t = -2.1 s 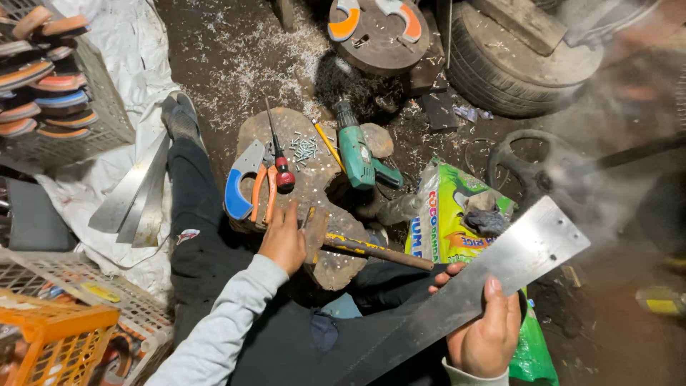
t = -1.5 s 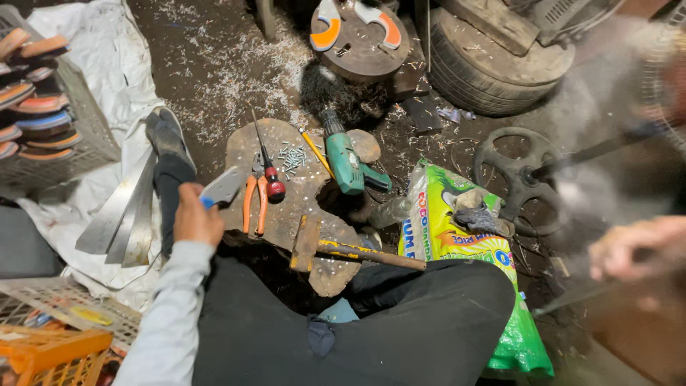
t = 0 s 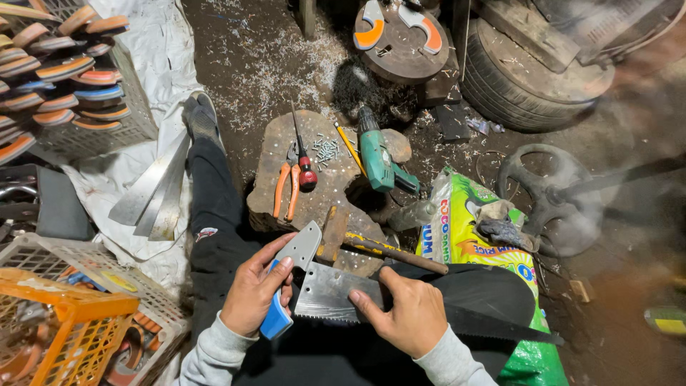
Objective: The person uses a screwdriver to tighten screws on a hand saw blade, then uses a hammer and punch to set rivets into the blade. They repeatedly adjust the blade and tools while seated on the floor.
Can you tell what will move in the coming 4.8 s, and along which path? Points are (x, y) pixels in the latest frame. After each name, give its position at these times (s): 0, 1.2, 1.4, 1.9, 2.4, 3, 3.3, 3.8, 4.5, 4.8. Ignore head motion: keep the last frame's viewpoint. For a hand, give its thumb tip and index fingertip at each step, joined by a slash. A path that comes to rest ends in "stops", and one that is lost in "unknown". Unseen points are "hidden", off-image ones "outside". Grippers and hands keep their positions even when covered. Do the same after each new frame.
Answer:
steel saw blade: (413, 309) (412, 312) (410, 297) (450, 288) (459, 290) (478, 229) (331, 186) (280, 144) (328, 131) (329, 131)
blue and grey saw handle: (283, 277) (282, 280) (292, 291) (306, 310) (312, 306) (283, 324) (241, 315) (228, 286) (282, 246) (284, 251)
left hand: (291, 263)/(296, 238) (298, 273)/(303, 246) (307, 293)/(319, 259) (321, 314)/(339, 278) (324, 314)/(344, 275) (320, 312)/(335, 295) (256, 299)/(272, 280) (237, 258)/(245, 246) (296, 230)/(300, 209) (291, 240)/(298, 216)
right hand: (353, 296)/(384, 293) (354, 297)/(386, 293) (363, 293)/(395, 285) (370, 296)/(412, 287) (373, 294)/(421, 293) (348, 278)/(381, 258) (403, 146)/(406, 147) (329, 165)/(334, 162) (293, 218)/(290, 207) (296, 224)/(293, 211)

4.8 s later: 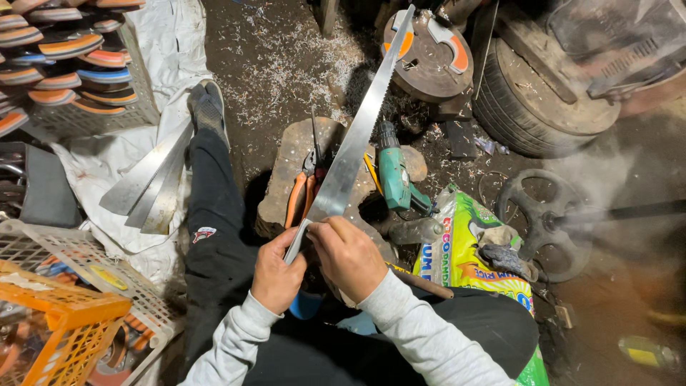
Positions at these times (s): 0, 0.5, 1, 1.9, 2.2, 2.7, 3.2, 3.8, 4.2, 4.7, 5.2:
steel saw blade: (353, 145) (349, 148) (282, 132) (317, 134) (344, 123) (333, 128) (268, 128) (301, 131) (351, 131) (346, 143) (228, 153)
blue and grey saw handle: (294, 263) (286, 270) (247, 280) (282, 277) (299, 285) (294, 284) (257, 282) (287, 274) (313, 280) (312, 292) (233, 315)
small silver screw: hidden (297, 232) (244, 237) (281, 228) (303, 239) (296, 246) (247, 240) (281, 233) (319, 242) (316, 255) (307, 278)
small silver screw: hidden hidden hidden hidden (320, 266) (291, 265) (270, 263) (298, 255) (282, 265) (261, 277) (238, 291)
small silver screw: hidden hidden hidden hidden hidden hidden hidden hidden (321, 267) (268, 281) (221, 295)
left hand: (302, 252)/(311, 228) (296, 260)/(305, 237) (258, 251)/(262, 241) (268, 223)/(291, 233) (286, 231)/(304, 241) (284, 240)/(295, 245) (235, 238)/(261, 243) (267, 229)/(287, 235) (306, 235)/(318, 240) (303, 249)/(314, 254) (218, 259)/(237, 266)
right hand: (314, 241)/(313, 228) (296, 243)/(309, 242) (356, 147)/(355, 143) (337, 230)/(337, 218) (324, 271)/(327, 261) (308, 279)/(321, 282) (354, 187)/(351, 177) (351, 200)/(353, 194) (325, 273)/(328, 263) (310, 280)/(326, 285) (356, 271)/(361, 273)

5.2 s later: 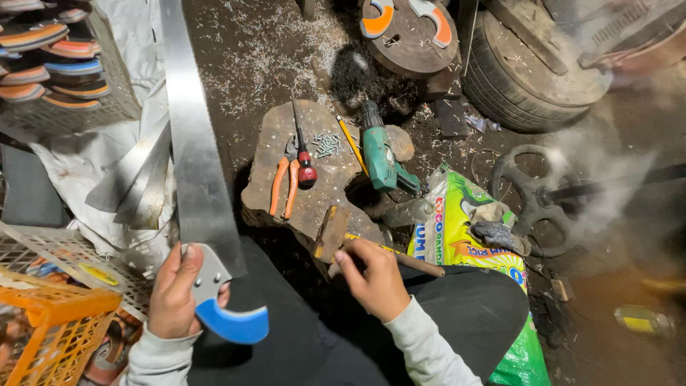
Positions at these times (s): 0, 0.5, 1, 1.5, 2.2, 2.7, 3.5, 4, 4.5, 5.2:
steel saw blade: (196, 139) (337, 172) (321, 159) (239, 142) (320, 126) (321, 125) (373, 149) (346, 152) (323, 148) (337, 143)
blue and grey saw handle: (212, 302) (269, 326) (258, 329) (213, 316) (265, 236) (269, 238) (278, 252) (270, 252) stops
red and black screwdriver: (302, 155) (302, 155) (302, 155) (300, 147) (348, 307) (353, 321) (360, 338) (362, 321) (356, 313) (360, 308)
small silver screw: (286, 262) (278, 285) (265, 284) (208, 276) hidden hidden hidden hidden hidden hidden
small silver screw: (217, 279) (286, 311) (277, 314) hidden hidden hidden hidden hidden hidden hidden
small silver screw: (198, 283) (270, 311) (258, 311) hidden hidden hidden hidden hidden hidden hidden
left hand: (193, 247)/(215, 254) (268, 269)/(280, 298) (263, 276)/(279, 285) (231, 271)/(232, 282) (286, 223)/(277, 229) (288, 226)/(276, 235) (289, 244)/(287, 228) (283, 244)/(279, 229) stops
right hand: (334, 253)/(341, 255) (330, 236)/(326, 248) (326, 222)/(323, 229) (308, 157)/(319, 160) (362, 327)/(357, 298) (367, 338)/(358, 315) (378, 328)/(365, 344) (399, 324)/(386, 316) (409, 329)/(404, 316) (412, 325)/(397, 321)

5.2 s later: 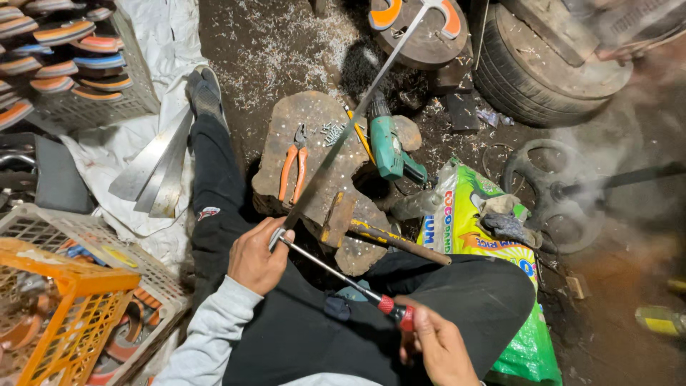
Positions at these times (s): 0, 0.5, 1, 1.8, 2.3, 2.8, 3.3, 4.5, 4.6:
steel saw blade: (345, 134) (358, 137) (356, 138) (340, 144) (342, 148) (336, 140) (328, 141) (329, 146) (328, 148)
blue and grey saw handle: (275, 240) (280, 244) (277, 245) (274, 248) (275, 247) (270, 248) (267, 248) (263, 253) (264, 253)
red and black screwdriver: (367, 293) (367, 304) (366, 301) (365, 296) (362, 305) (363, 299) (359, 296) (352, 303) (353, 304)
left hand: (288, 233)/(288, 221) (292, 234)/(291, 223) (290, 236)/(288, 224) (289, 241)/(287, 230) (289, 240)/(287, 231) (287, 238)/(284, 231) (282, 240)/(280, 232) (279, 242)/(276, 238) (279, 243)/(276, 240)
right hand: (420, 315)/(405, 312) (419, 310)/(388, 339) (408, 317)/(397, 315) (416, 326)/(419, 311) (398, 346)/(408, 324) (408, 344)/(415, 315) (398, 332)/(409, 301) (397, 338)/(402, 310) (396, 349)/(405, 320)

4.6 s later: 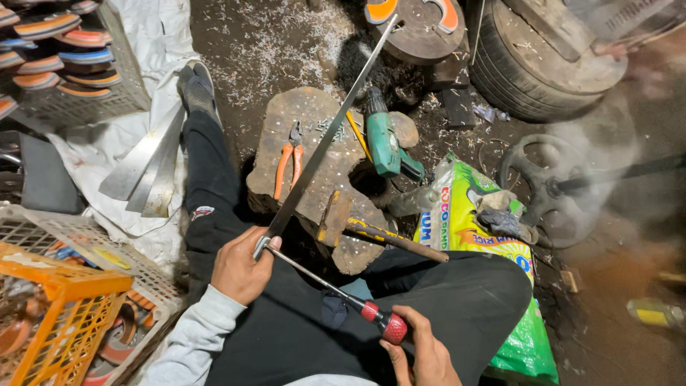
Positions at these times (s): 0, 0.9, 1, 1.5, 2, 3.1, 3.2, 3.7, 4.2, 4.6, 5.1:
steel saw blade: (325, 142) (327, 143) (322, 142) (335, 149) (334, 145) (296, 137) (299, 144) (306, 144) (305, 142) (313, 145) (300, 140)
blue and grey saw handle: (260, 249) (259, 249) (261, 246) (264, 254) (264, 253) (246, 249) (248, 251) (253, 252) (251, 250) (255, 253) (248, 257)
red and black screwdriver: (350, 299) (344, 304) (344, 300) (346, 308) (344, 311) (330, 315) (332, 317) (332, 317) (334, 303) (338, 318) (335, 310)
left hand: (276, 238)/(273, 235) (274, 240)/(273, 234) (273, 239)/(272, 231) (275, 243)/(275, 232) (274, 245)/(274, 235) (262, 249)/(255, 250) (264, 251)/(258, 249) (268, 252)/(260, 251) (268, 251)/(261, 250) (269, 255)/(262, 250) (264, 254)/(256, 249)
right hand: (394, 344)/(403, 315) (390, 329)/(381, 321) (385, 336)/(384, 316) (366, 335)/(373, 322) (363, 322)/(359, 319) (349, 337)/(343, 318) (351, 337)/(343, 319) (350, 338)/(342, 316) (360, 327)/(358, 304) (358, 336)/(367, 318) (373, 306)/(367, 308)

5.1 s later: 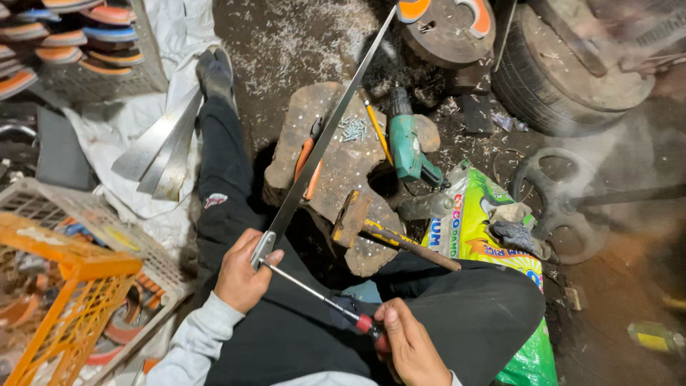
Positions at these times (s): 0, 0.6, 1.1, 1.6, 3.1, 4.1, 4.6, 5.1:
steel saw blade: (325, 137) (309, 128) (307, 128) (318, 129) (323, 134) stops
right hand: (383, 310)/(376, 312) (389, 315)/(381, 312) (394, 318)/(389, 312) (373, 340)/(375, 307) (381, 324)/(380, 310) (373, 335)/(379, 312) (377, 339)/(385, 317) (361, 347)/(374, 331)

